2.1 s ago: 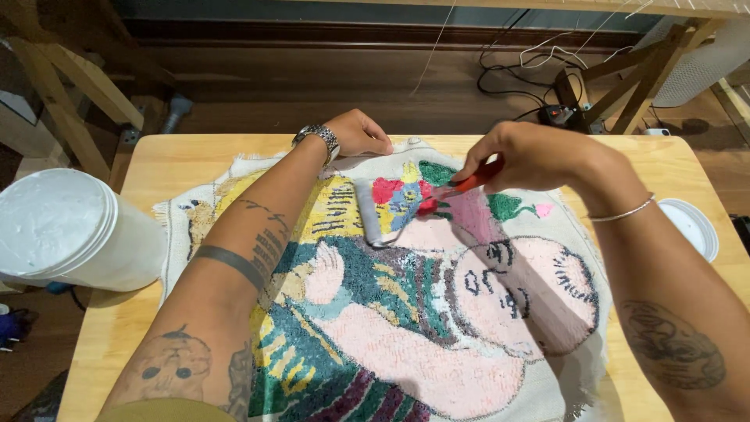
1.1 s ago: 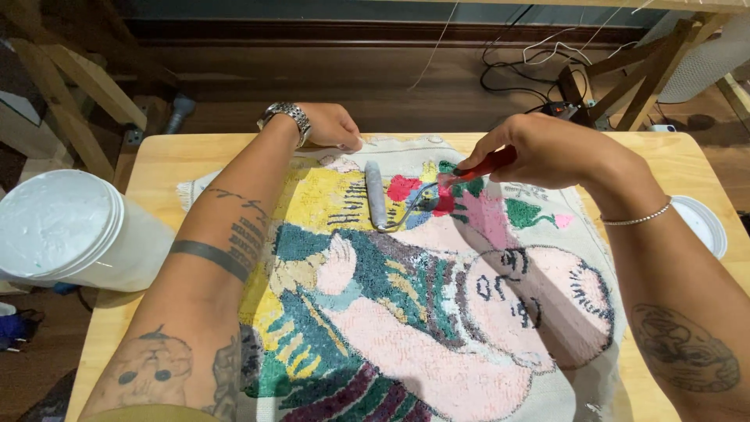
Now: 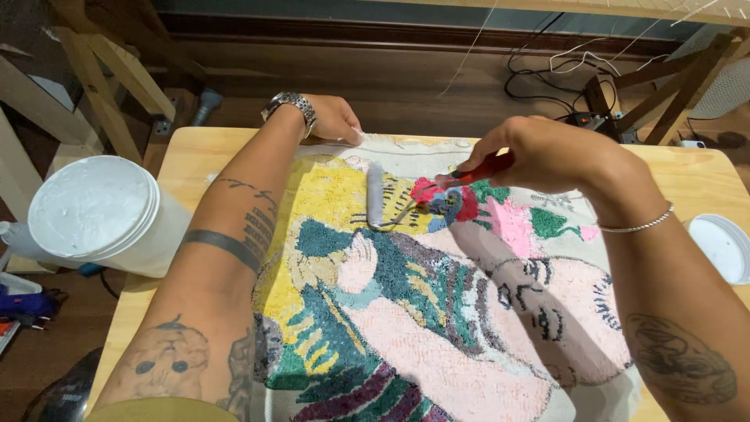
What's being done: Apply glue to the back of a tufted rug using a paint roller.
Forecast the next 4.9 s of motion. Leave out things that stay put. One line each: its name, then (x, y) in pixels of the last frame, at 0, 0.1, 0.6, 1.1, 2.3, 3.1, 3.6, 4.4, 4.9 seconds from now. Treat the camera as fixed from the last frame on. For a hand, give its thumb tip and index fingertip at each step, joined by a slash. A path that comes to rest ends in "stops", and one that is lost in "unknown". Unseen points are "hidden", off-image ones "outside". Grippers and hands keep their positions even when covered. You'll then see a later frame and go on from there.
small paint roller with red handle: (424, 191) (401, 190) (400, 188) (391, 187) (360, 185) (334, 184) (344, 186) (313, 203) (320, 204)
left hand: (360, 143)/(358, 145) (359, 145)/(358, 144) (352, 140)/(349, 137) (321, 139)/(316, 140) (300, 148)/(297, 138) (269, 154)/(259, 151) (260, 158)/(248, 141) (235, 158)/(237, 136) (243, 138)/(244, 114)
right hand: (481, 180)/(464, 167) (460, 181)/(440, 166) (458, 176)/(440, 162) (446, 174)/(428, 168) (417, 174)/(400, 167) (392, 175)/(370, 162) (399, 173)/(384, 165) (366, 190)/(350, 185) (379, 182)/(353, 181)

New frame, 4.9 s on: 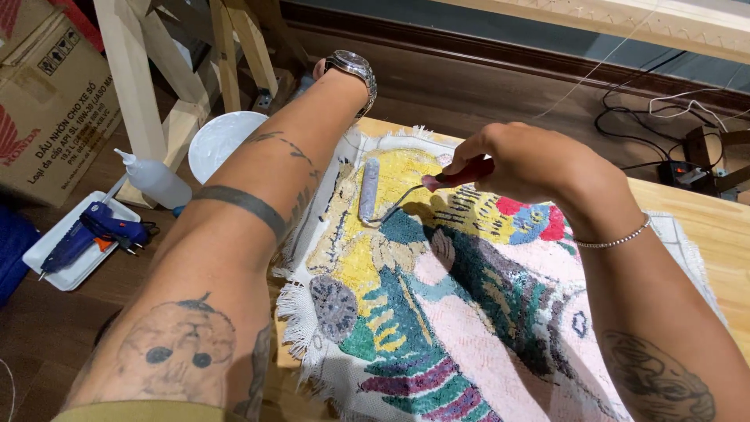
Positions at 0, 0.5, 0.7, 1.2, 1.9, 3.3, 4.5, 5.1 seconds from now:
small paint roller with red handle: (414, 189) (401, 193) (394, 195) (401, 193) (448, 188) (674, 169) (421, 282) (439, 287)
colorful tufted rug: (480, 288) (478, 284) (478, 284) (478, 284) (478, 284) (471, 283) (511, 295) (506, 296)
left hand: (343, 119)/(346, 98) (367, 109)/(379, 96) (383, 143)/(368, 140) (201, 243)/(163, 207) (260, 239)/(229, 211) (289, 222)/(303, 229) (326, 266)/(323, 270) (335, 298)/(333, 291)
right hand: (475, 179)/(449, 173) (450, 193)/(434, 181) (442, 196)/(427, 183) (453, 194)/(440, 181) (500, 197)/(496, 178) (680, 242)/(695, 237) (463, 295)/(492, 283) (479, 305)/(497, 282)

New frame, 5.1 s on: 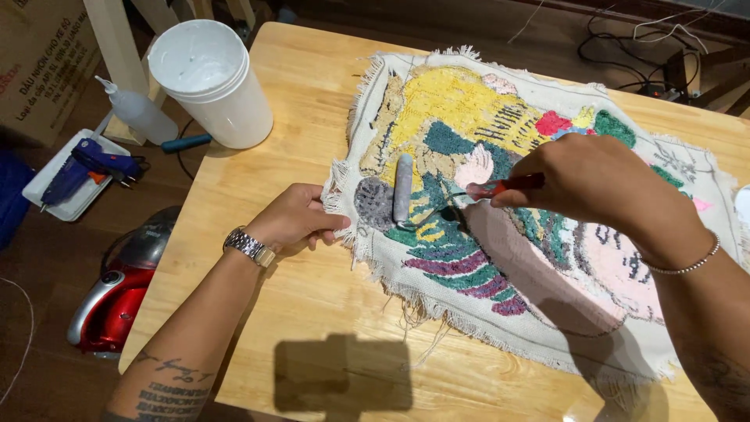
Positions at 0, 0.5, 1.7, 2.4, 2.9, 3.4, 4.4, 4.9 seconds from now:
small paint roller with red handle: (451, 197) (467, 200) (503, 209) (527, 148) (529, 121) (460, 175) (446, 172) (542, 164)
white plastic glue tub: (211, 82) (211, 82) (211, 82) (211, 67) (363, 125) (440, 150) (430, 137) (381, 134)
left hand: (347, 221)/(344, 216) (349, 225)/(343, 219) (339, 215)/(330, 203) (252, 107)/(184, 63) (364, 165)/(304, 86) (413, 189)/(370, 112) (411, 174)/(352, 113) (392, 174)/(315, 115)
right hand: (490, 206)/(506, 189) (513, 217)/(526, 200) (569, 228)/(576, 208) (575, 210)/(573, 232) (574, 214)/(558, 195) (519, 232)/(513, 187) (504, 252)/(503, 202) (609, 258)/(582, 233)

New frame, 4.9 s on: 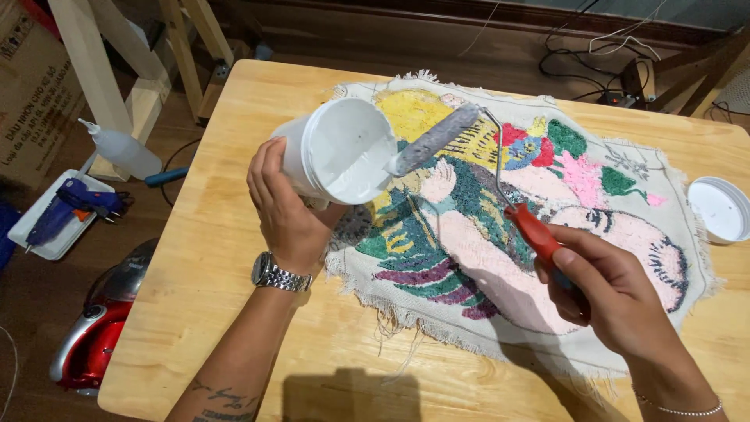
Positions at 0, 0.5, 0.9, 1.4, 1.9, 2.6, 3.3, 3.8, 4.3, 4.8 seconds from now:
small paint roller with red handle: (498, 172) (457, 212) (428, 222) (444, 210) (430, 211) (462, 225) (472, 230) (492, 234) (503, 239) (492, 233)
white plastic glue tub: (336, 152) (268, 136) (264, 140) (260, 141) (256, 142) stops
left hand: (360, 190)/(282, 138) (311, 171)/(222, 149) (310, 174)/(219, 153) (310, 176)/(216, 156) (307, 178)/(212, 160) (303, 174)/(210, 160) (306, 178)/(211, 162) (303, 178)/(208, 162) (303, 183)/(210, 163) (301, 185)/(208, 164)
right hand: (564, 255)/(540, 233) (523, 262)/(503, 239) (490, 265)/(470, 242) (507, 262)/(490, 237) (495, 261)/(477, 235) (538, 273)/(518, 245) (545, 279)/(524, 249) (566, 283)/(548, 256) (585, 283)/(559, 260) (565, 272)/(544, 253)

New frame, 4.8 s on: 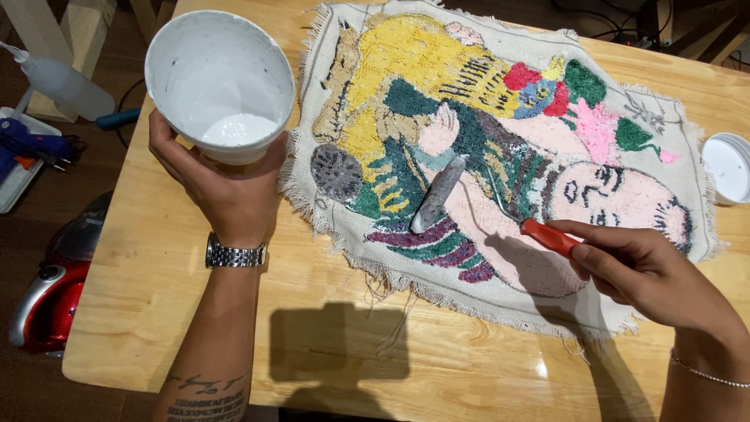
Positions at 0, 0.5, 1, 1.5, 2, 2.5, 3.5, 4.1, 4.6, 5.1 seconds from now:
small paint roller with red handle: (499, 202) (512, 201) (507, 201) (465, 201) (460, 183) (442, 185) (448, 187) (468, 187) (486, 196) (477, 200)
right hand: (576, 247)/(553, 226) (592, 246)/(569, 225) (586, 244)/(564, 226) (540, 244)/(519, 223) (536, 225)/(511, 207) (513, 231)/(489, 210) (520, 234)/(497, 213) (538, 233)/(516, 214) (558, 238)/(535, 221) (547, 242)/(524, 227)

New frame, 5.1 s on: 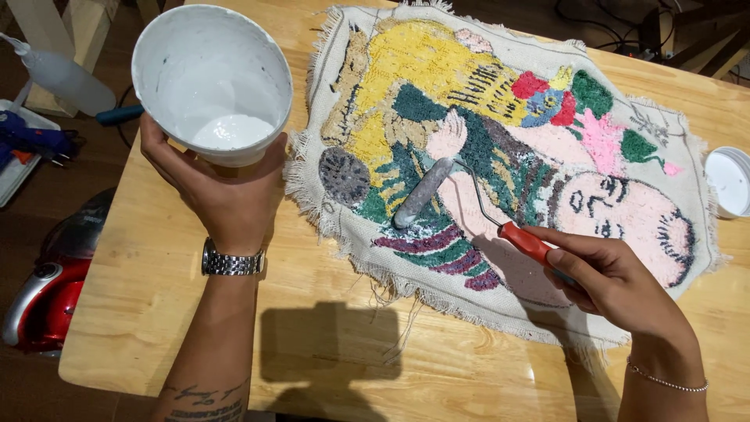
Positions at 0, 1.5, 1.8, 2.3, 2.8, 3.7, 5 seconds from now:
small paint roller with red handle: (480, 206) (508, 240) (528, 244) (533, 245) (520, 234) (490, 207) (461, 212)
white plastic glue tub: (213, 84) (209, 86) (191, 83) (179, 84) (180, 80) (172, 84) (170, 80)
left hand: (286, 146)/(161, 113) (280, 147)/(161, 114) (268, 150)/(149, 116) (261, 154)/(139, 124) (261, 153)/(142, 123) (256, 156)/(135, 129) (261, 146)/(131, 126)
right hand: (550, 250)/(527, 234) (580, 289)/(555, 268) (599, 291)/(578, 275) (608, 291)/(584, 273) (598, 268)/(571, 253) (569, 216)/(557, 206) (538, 222)/(523, 219)

